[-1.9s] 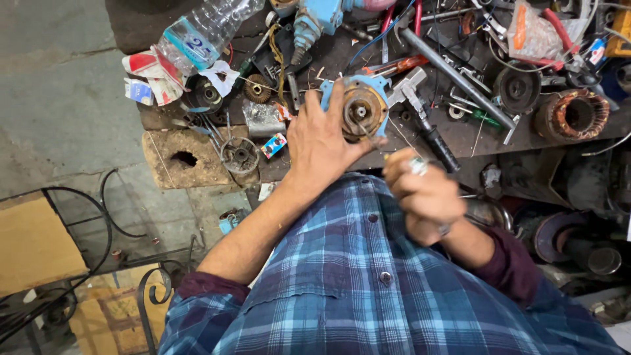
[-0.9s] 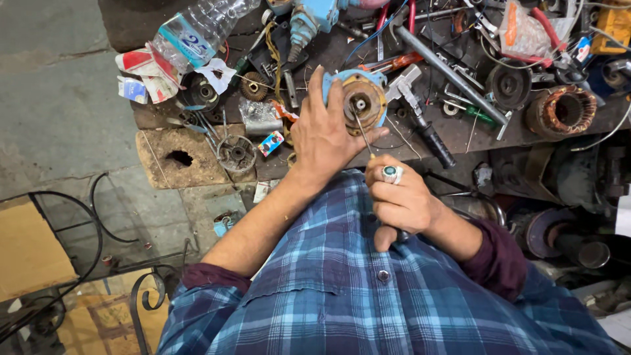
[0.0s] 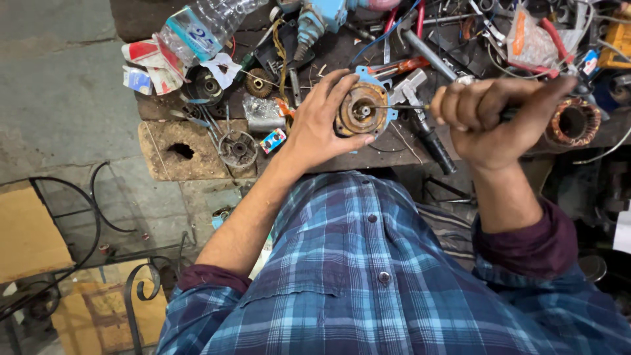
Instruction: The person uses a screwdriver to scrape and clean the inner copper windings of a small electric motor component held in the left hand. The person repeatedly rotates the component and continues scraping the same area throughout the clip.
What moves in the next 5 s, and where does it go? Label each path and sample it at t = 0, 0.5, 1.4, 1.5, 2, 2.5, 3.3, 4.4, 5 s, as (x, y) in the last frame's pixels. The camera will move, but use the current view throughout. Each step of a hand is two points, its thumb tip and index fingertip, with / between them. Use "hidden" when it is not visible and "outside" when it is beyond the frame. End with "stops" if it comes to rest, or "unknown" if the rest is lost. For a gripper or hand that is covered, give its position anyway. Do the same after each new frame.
screwdriver with black handle and yellow collar: (432, 107) (418, 103) (419, 145) (416, 140) (420, 140) (401, 165) (390, 162) (400, 146) (409, 139)
left hand: (370, 140)/(355, 73) (363, 145)/(361, 81) (354, 149)/(369, 85) (355, 150)/(369, 87) (358, 149)/(365, 83) (362, 142)/(362, 73) (371, 131)/(349, 71) (365, 134)/(344, 72) (365, 134)/(336, 76)
right hand: (574, 89)/(497, 120) (524, 37)/(486, 108) (549, 168)/(479, 177) (544, 151)/(474, 168) (548, 153)/(474, 172) (433, 216)/(406, 185) (386, 221)/(393, 192) (441, 165)/(423, 176) (449, 160)/(435, 170)

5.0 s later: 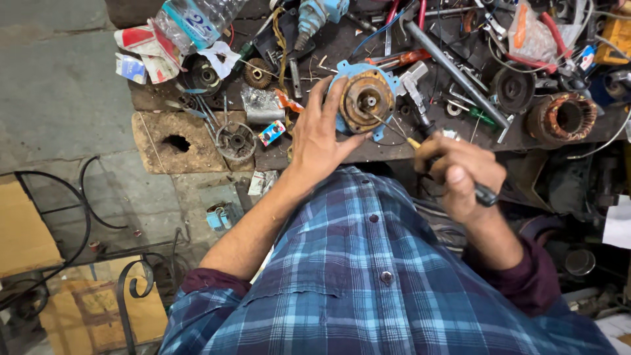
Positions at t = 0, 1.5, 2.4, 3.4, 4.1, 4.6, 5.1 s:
blue motor part with rusty round flange: (366, 101) (360, 103) (362, 104) (362, 106) (365, 113) (364, 105) (359, 114)
screwdriver with black handle and yellow collar: (415, 145) (391, 159) (406, 153) (408, 155) (422, 149) stops
left hand: (367, 136)/(341, 76) (370, 136)/(339, 74) (375, 145)/(332, 88) (375, 153)/(337, 84) (377, 151)/(365, 71) (351, 192)/(332, 129) (357, 153)/(344, 78)
right hand: (456, 169)/(439, 176) (404, 188)/(400, 193) (443, 172)/(428, 187) (446, 178)/(428, 191) (475, 163)/(451, 184) (467, 165)/(449, 185) (474, 155)/(454, 179)

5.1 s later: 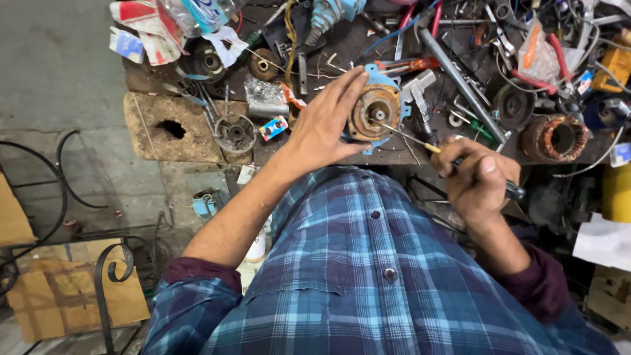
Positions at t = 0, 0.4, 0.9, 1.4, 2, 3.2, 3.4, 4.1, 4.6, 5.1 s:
blue motor part with rusty round flange: (375, 110) (373, 107) (374, 104) (370, 103) (373, 113) (368, 118) (366, 113) (369, 124) stops
screwdriver with black handle and yellow collar: (434, 149) (428, 150) (436, 140) (424, 161) (443, 124) (425, 155) (410, 162) (441, 130) (435, 142) (430, 149)
left hand: (367, 151)/(364, 72) (374, 165)/(344, 87) (367, 150)/(365, 66) (365, 136)/(363, 67) (360, 142)/(376, 77) (356, 142)/(380, 84) (354, 137)/(379, 80) (351, 139)/(389, 91) (373, 112)/(381, 94) (376, 117)/(392, 107)
right hand: (493, 161)/(465, 184) (484, 174)/(452, 185) (496, 155)/(465, 175) (461, 207)/(429, 197) (516, 103)/(483, 140) (473, 176)/(452, 185) (440, 190)/(432, 195) (527, 133)/(489, 137) (592, 194)/(506, 191) (548, 180)/(512, 193)

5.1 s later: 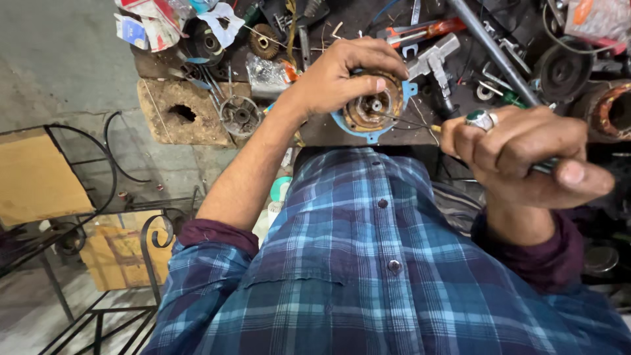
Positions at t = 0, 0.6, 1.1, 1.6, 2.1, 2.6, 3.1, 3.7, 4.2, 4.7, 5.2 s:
blue motor part with rusty round flange: (374, 104) (368, 106) (366, 114) (365, 104) (369, 99) (373, 93) (380, 85) (381, 72) (375, 71) (362, 86) (370, 77)
screwdriver with black handle and yellow collar: (438, 129) (429, 136) (420, 151) (386, 169) (390, 163) (379, 159) (379, 151) (386, 138) (393, 133) (392, 144) (404, 133)
left hand: (381, 90)/(401, 76) (379, 97)/(401, 85) (379, 103)/(403, 99) (375, 88)/(402, 86) (379, 80)/(401, 74) (381, 72)/(398, 61) (383, 57)/(398, 42) (376, 133)/(350, 64) (358, 62)/(345, 14) (368, 107)/(347, 47) (374, 147)/(357, 110)
right hand: (583, 173)/(539, 183) (522, 203)/(507, 198) (501, 228)/(508, 218) (412, 262)/(427, 234) (421, 253)/(420, 226) (389, 245)/(400, 223) (382, 230)/(388, 210) (401, 219)/(399, 202) (425, 215)/(424, 200) (441, 224)/(430, 210) (452, 213)/(440, 197)

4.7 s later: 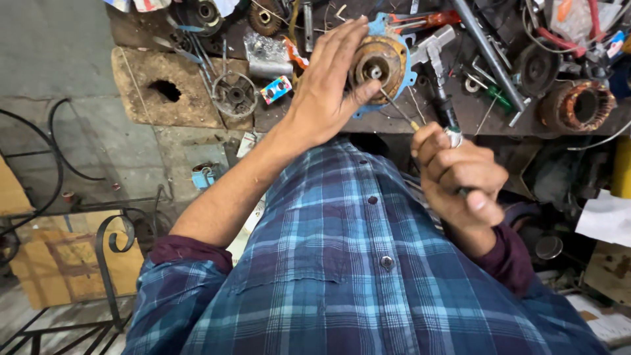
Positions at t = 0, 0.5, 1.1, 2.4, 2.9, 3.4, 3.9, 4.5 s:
blue motor part with rusty round flange: (377, 69) (385, 60) (391, 74) (391, 75) (395, 76) (403, 63) (391, 66) (384, 75)
screwdriver with black handle and yellow collar: (416, 127) (430, 115) (414, 143) (432, 135) (423, 139) (442, 126) (445, 114) (461, 86)
left hand: (382, 91)/(364, 26) (384, 134)/(370, 94) (381, 115)/(358, 78) (416, 22)/(415, 8) (395, 56)/(402, 39) (384, 106)/(372, 55) (383, 49)/(374, 1) (391, 43)/(404, 36)
right hand: (473, 206)/(448, 195) (486, 195)/(460, 182) (427, 234)/(423, 211) (493, 224)/(458, 206) (463, 230)/(437, 208) (501, 205)/(462, 192) (540, 173)/(493, 174) (624, 75)/(560, 109)

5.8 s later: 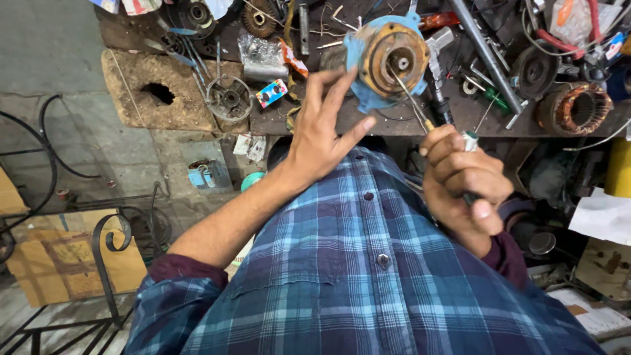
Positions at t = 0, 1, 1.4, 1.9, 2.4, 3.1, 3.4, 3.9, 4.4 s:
blue motor part with rusty round flange: (389, 63) (387, 56) (387, 48) (395, 48) (389, 54) (394, 55) (395, 54) (403, 60) (406, 58)
screwdriver with black handle and yellow collar: (430, 126) (434, 118) (484, 107) (526, 98) (476, 120) (469, 103) (463, 100) (441, 124) (414, 134)
left hand: (372, 123)/(351, 73) (366, 102)/(339, 41) (377, 102)/(365, 19) (376, 105)/(375, 17) (373, 108)/(369, 20) (374, 107)/(373, 21) (368, 108)/outside (389, 105)/(411, 15) (399, 106)/(402, 13)
right hand: (477, 211)/(451, 194) (495, 194)/(456, 181) outside/(600, 169) outside/(566, 156) outside/(544, 179) (609, 142)/(539, 157) (588, 146)/(528, 154) (482, 214)/(450, 196) (402, 228)/(397, 190)

